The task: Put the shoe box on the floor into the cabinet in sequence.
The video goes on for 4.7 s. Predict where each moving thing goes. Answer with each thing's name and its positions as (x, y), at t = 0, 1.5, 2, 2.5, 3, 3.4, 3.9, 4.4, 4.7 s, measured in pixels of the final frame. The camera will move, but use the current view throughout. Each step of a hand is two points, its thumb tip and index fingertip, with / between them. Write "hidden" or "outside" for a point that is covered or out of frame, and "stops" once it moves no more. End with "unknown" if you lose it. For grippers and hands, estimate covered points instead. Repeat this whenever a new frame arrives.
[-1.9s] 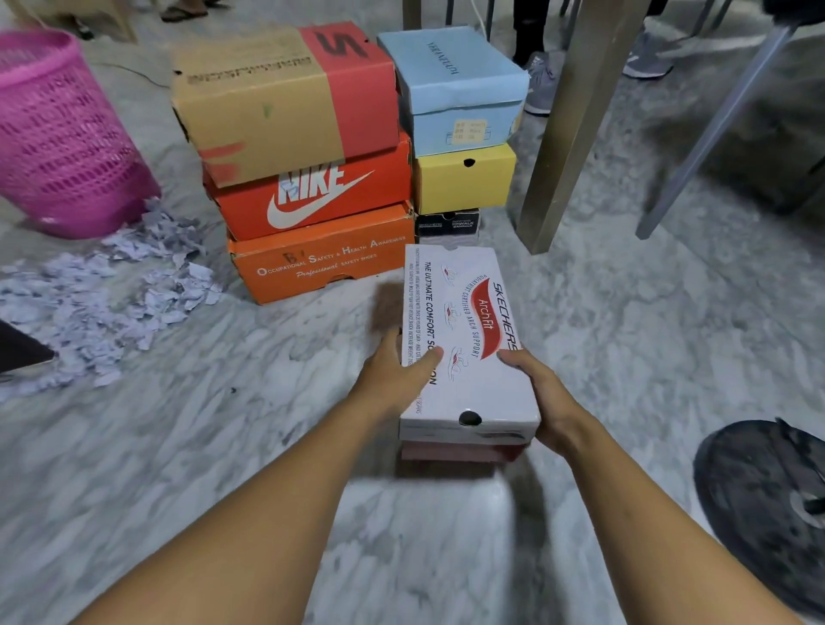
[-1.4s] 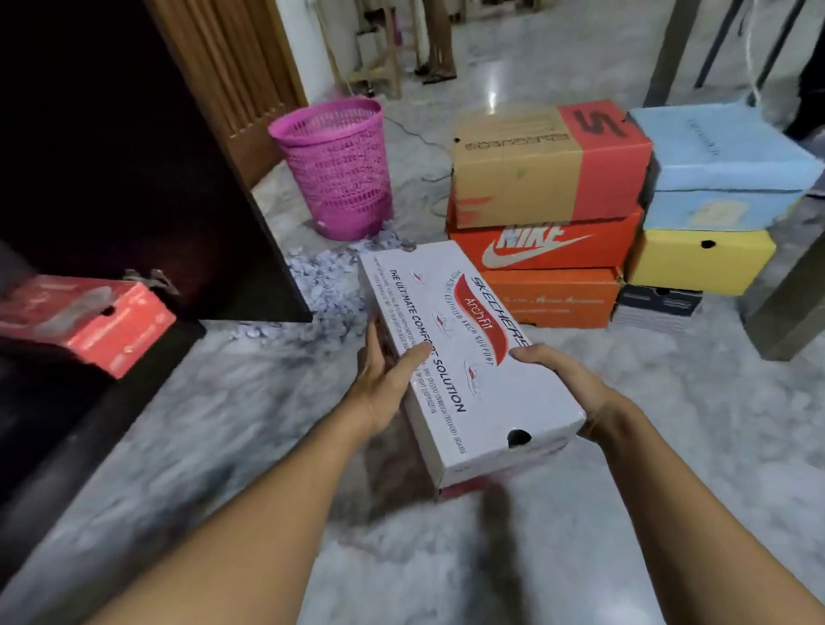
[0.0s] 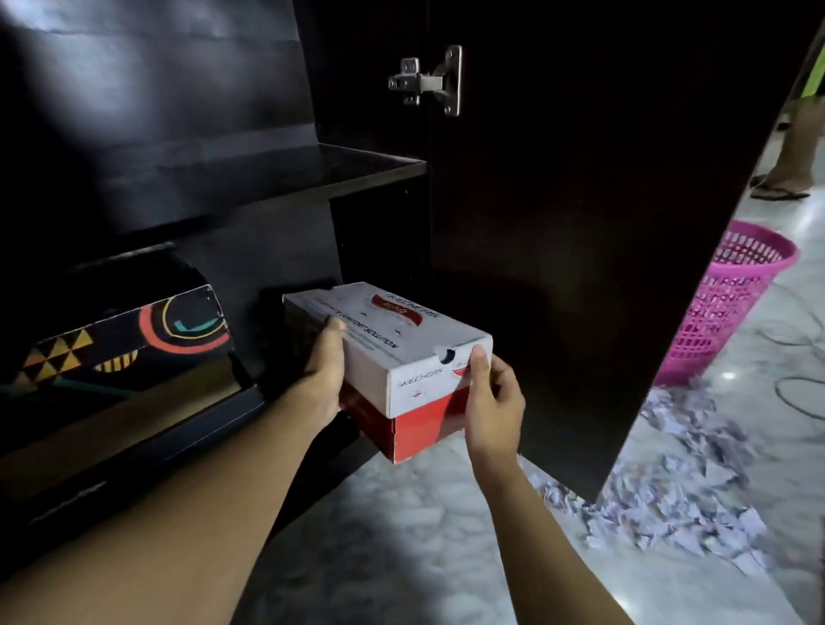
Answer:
white and red Skechers shoe box: (391, 361) (369, 298) (364, 306) stops
left hand: (345, 320)/(362, 342) (370, 322)/(346, 305) (564, 442)/(568, 439) outside outside outside outside outside (758, 617)/outside
right hand: (479, 346)/(467, 355) (411, 352)/(419, 329) (615, 475)/(606, 452) outside outside outside outside outside unknown

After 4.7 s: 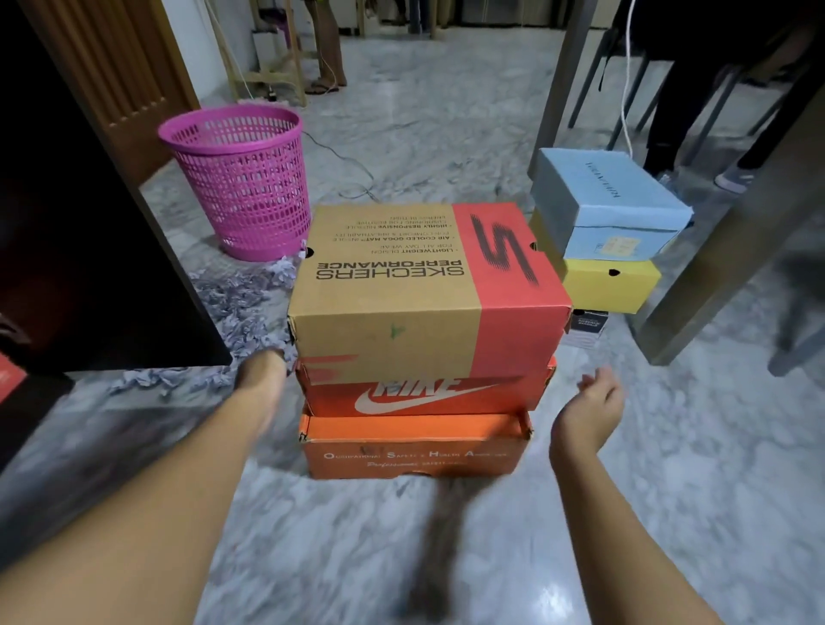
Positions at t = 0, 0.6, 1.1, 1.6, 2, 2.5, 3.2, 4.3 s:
tan and red Skechers shoe box: (427, 286) (408, 292) (234, 314) outside hidden hidden hidden hidden
left hand: (275, 351)/(294, 361) (292, 273)/(325, 289) (42, 343)/(117, 350) unknown
right hand: (605, 372)/(588, 371) (529, 278)/(520, 270) (397, 234)/(386, 270) (7, 141)/outside unknown

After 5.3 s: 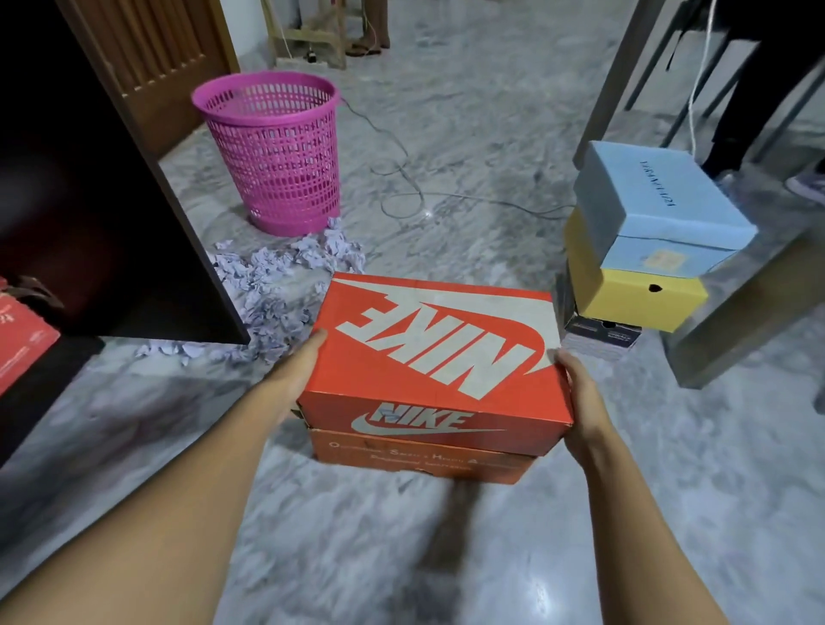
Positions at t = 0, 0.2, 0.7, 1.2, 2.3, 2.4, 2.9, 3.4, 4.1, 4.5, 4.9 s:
red Nike shoe box: (436, 361) (437, 365) (338, 302) hidden hidden hidden hidden hidden hidden hidden hidden
orange Dr. Osha shoe box: (419, 457) (419, 457) (419, 457) (419, 457) (419, 457) (419, 457) (419, 457) (419, 457) (419, 457) (417, 394) (396, 419)
left hand: (324, 318)/(337, 352) (332, 331)/(345, 356) (174, 280)/(215, 293) unknown
right hand: (556, 349)/(535, 357) (549, 354)/(522, 360) (506, 281)/(477, 288) (18, 65)/(68, 116) unknown

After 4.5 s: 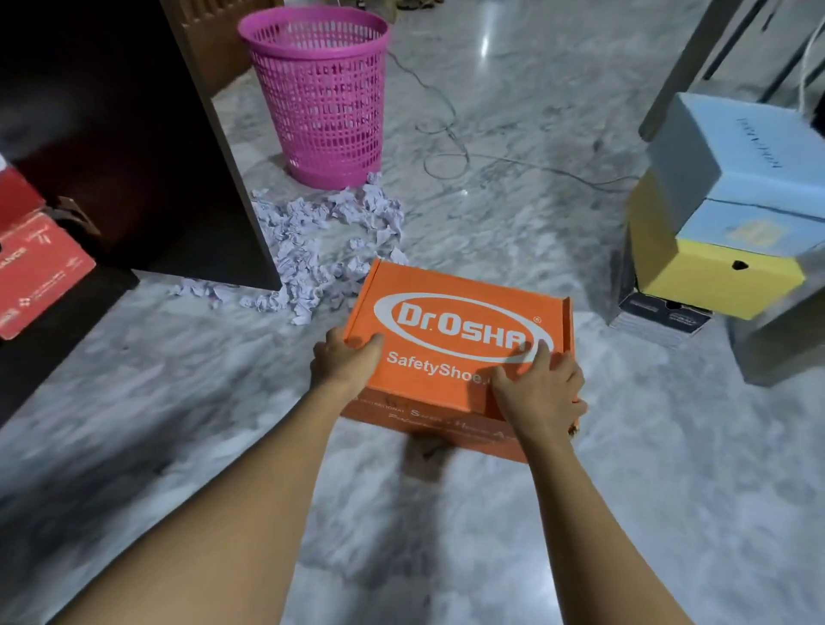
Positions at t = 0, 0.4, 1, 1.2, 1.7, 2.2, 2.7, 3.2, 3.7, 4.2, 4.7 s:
orange Dr. Osha shoe box: (458, 354) (432, 378) (418, 368) (403, 356) (124, 253) hidden hidden hidden hidden hidden hidden
left hand: (382, 330)/(352, 333) (324, 345)/(326, 378) (323, 347)/(335, 368) (301, 340)/(311, 357) outside/(8, 300) unknown
right hand: (503, 360)/(544, 342) (548, 365)/(534, 376) (528, 372)/(509, 368) (532, 365)/(512, 356) (385, 234)/(361, 239) outside unknown

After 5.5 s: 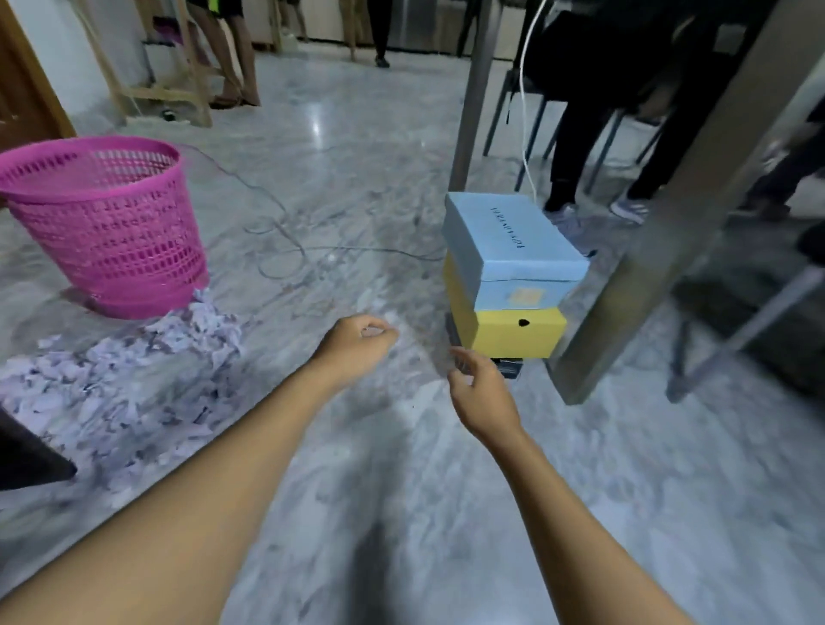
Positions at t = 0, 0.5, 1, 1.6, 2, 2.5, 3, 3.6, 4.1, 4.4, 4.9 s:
light blue Veranevada shoe box: (512, 249) (512, 249) (513, 254) (446, 300) (390, 344) (379, 369) (375, 376) (192, 370) outside hidden hidden
yellow Lace Lynelle shoe box: (505, 327) (505, 327) (510, 334) (453, 406) (395, 491) (359, 559) stops
black and grey shoe box: (505, 367) (505, 367) (492, 365) (428, 449) (365, 541) (338, 591) stops
left hand: (397, 324)/(395, 325) (478, 316)/(467, 333) (464, 324)/(474, 338) (393, 398)/(403, 406) (322, 480)/(339, 481) (255, 393)/(287, 424) (316, 376)/(336, 387) (69, 388)/(127, 391) unknown
right hand: (449, 367)/(448, 348) (528, 369)/(532, 367) (512, 371)/(508, 367) (464, 443)/(455, 436) (420, 514)/(408, 514) (502, 475)/(478, 462) (447, 394)/(429, 399) (314, 371)/(306, 375) outside unknown

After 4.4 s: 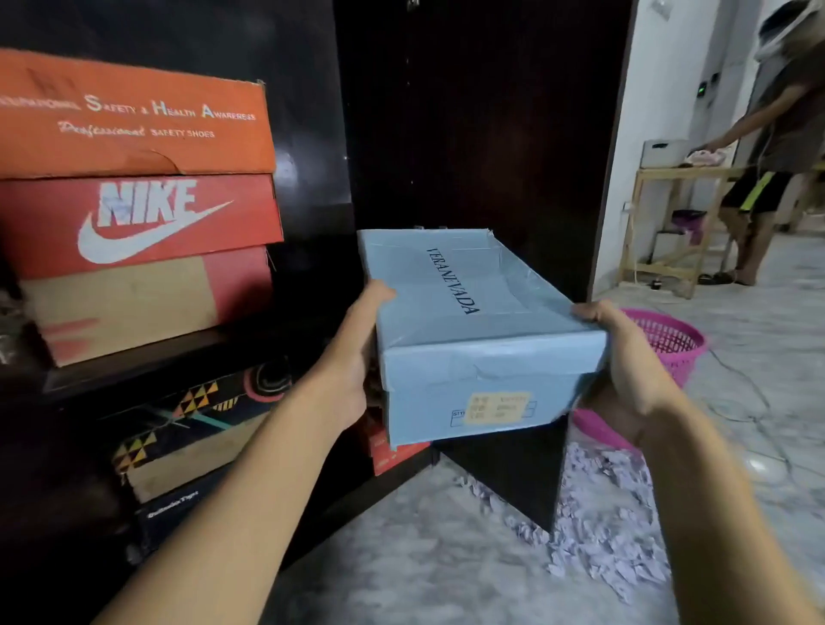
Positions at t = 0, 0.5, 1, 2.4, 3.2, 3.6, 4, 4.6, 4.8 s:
light blue Veranevada shoe box: (474, 329) (369, 260) (356, 250) hidden hidden hidden (454, 291) stops
yellow Lace Lynelle shoe box: outside outside outside outside outside outside outside (503, 378) (442, 251)
left hand: (398, 301)/(425, 326) (332, 224)/(343, 257) (363, 250)/(329, 246) (744, 548)/(716, 537) outside outside (664, 572)/(635, 598) (427, 338)/(441, 361) (390, 235)/(409, 260)
right hand: (571, 308)/(539, 330) (420, 241)/(460, 231) (381, 266)/(406, 248) outside outside outside outside/(798, 606) (557, 361)/(529, 332) (536, 248)/(504, 260)

